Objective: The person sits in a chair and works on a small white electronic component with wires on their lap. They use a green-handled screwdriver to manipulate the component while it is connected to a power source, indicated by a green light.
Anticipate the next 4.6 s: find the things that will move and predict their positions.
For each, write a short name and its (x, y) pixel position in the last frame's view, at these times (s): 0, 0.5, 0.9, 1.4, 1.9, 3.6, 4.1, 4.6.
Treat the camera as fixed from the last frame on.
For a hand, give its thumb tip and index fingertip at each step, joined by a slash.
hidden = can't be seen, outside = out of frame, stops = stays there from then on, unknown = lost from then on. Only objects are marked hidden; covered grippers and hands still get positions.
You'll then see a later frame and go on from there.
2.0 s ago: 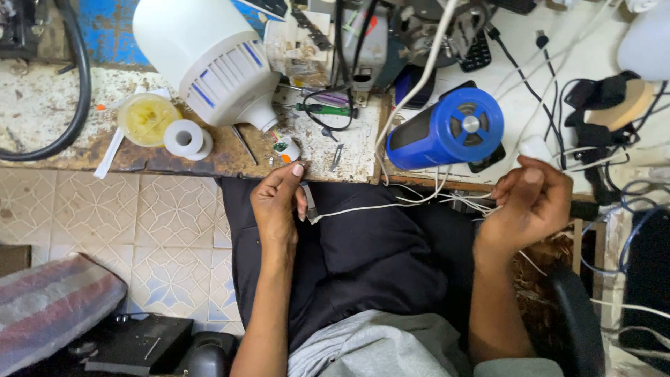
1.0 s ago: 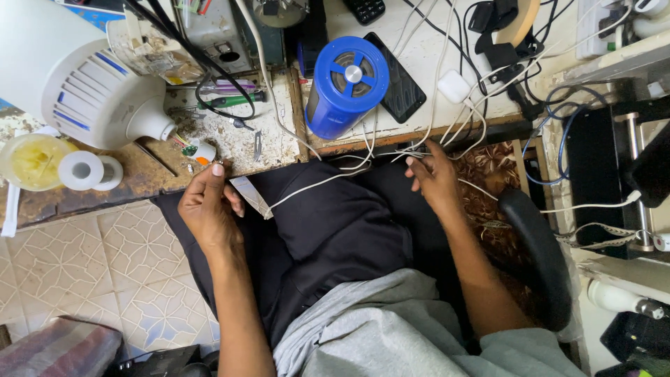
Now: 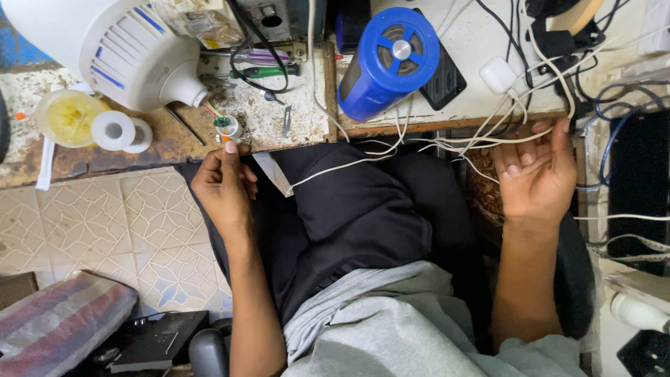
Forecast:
white charging cable with plug: (335, 169) (324, 171) (336, 186) (318, 241) (275, 164) (318, 190) (316, 187) (305, 185)
left hand: (228, 145)/(247, 152) (279, 181)/(280, 193) (290, 214)/(294, 214) (301, 225)/(302, 221) (214, 156)/(220, 151) (273, 162)/(280, 163) (273, 161)/(280, 160) (261, 154)/(275, 155)
right hand: (565, 123)/(537, 133) (488, 136)/(484, 124) (488, 150)/(505, 132) (321, 254)/(295, 242) (282, 168)/(281, 163) unknown

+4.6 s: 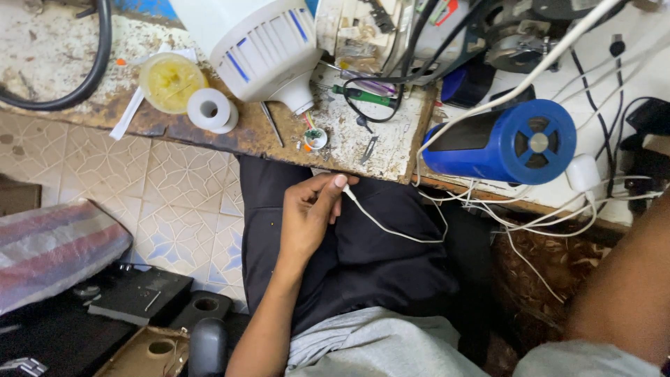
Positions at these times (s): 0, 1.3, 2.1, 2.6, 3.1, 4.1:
white charging cable with plug: (375, 222) (322, 161) (324, 173) (346, 176) (327, 175) (324, 174)
left hand: (342, 177)/(354, 181) (282, 159)/(298, 171) (312, 164)/(318, 160) stops
right hand: (645, 195)/(628, 189) (313, 164)/(318, 156) (310, 172)/(307, 159) (344, 183)/(349, 173) (330, 180)/(325, 181) (325, 180)/(325, 178)

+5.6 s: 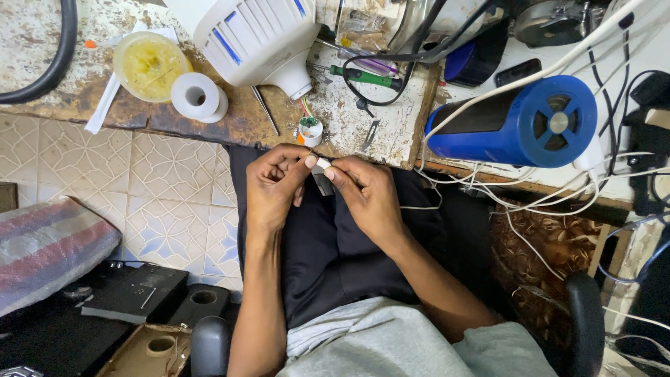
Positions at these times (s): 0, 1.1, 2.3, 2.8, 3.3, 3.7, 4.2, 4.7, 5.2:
white charging cable with plug: (325, 164) (325, 162) (340, 169) (341, 172) (339, 171) stops
left hand: (313, 160)/(312, 156) (313, 157)/(312, 150) (314, 158)/(316, 152) (298, 150)/(309, 151) stops
right hand: (328, 165)/(324, 174) (332, 167)/(326, 174) (337, 172)/(345, 168) (338, 175)/(348, 172) (336, 174)/(344, 170) (336, 174)/(344, 170) (337, 174)/(342, 165) stops

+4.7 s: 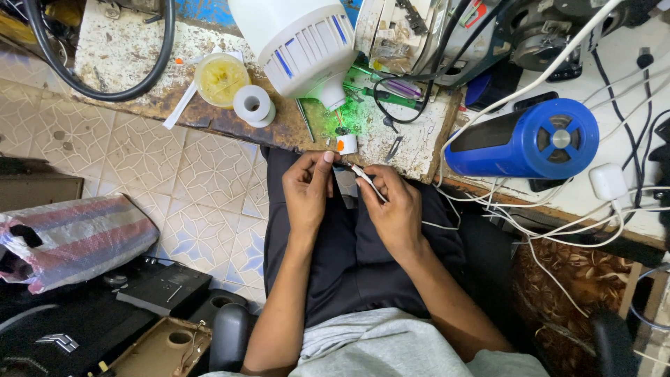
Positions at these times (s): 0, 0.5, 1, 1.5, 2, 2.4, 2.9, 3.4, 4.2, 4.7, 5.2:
white charging cable with plug: (361, 174) (361, 173) (363, 173) (363, 174) (376, 168) (376, 164) (374, 169) (378, 170) (379, 164) (371, 164) (367, 161)
left hand: (329, 153)/(339, 158) (329, 153)/(339, 159) (330, 154)/(339, 162) (330, 154)/(339, 159) (352, 158)/(355, 142) (363, 155)/(364, 136) (362, 155)/(361, 141) (356, 161)/(358, 146) (344, 162)/(343, 145) (342, 164)/(346, 149) (339, 167)/(343, 151)
right hand: (363, 180)/(367, 171) (362, 180)/(367, 171) (364, 178)/(368, 170) (365, 179)/(372, 175) (379, 174)/(382, 170) (384, 171)/(380, 169) (385, 174)/(377, 177) (380, 176)/(386, 171) (378, 167)/(383, 164) (376, 166)/(379, 167) (371, 162)/(373, 161)

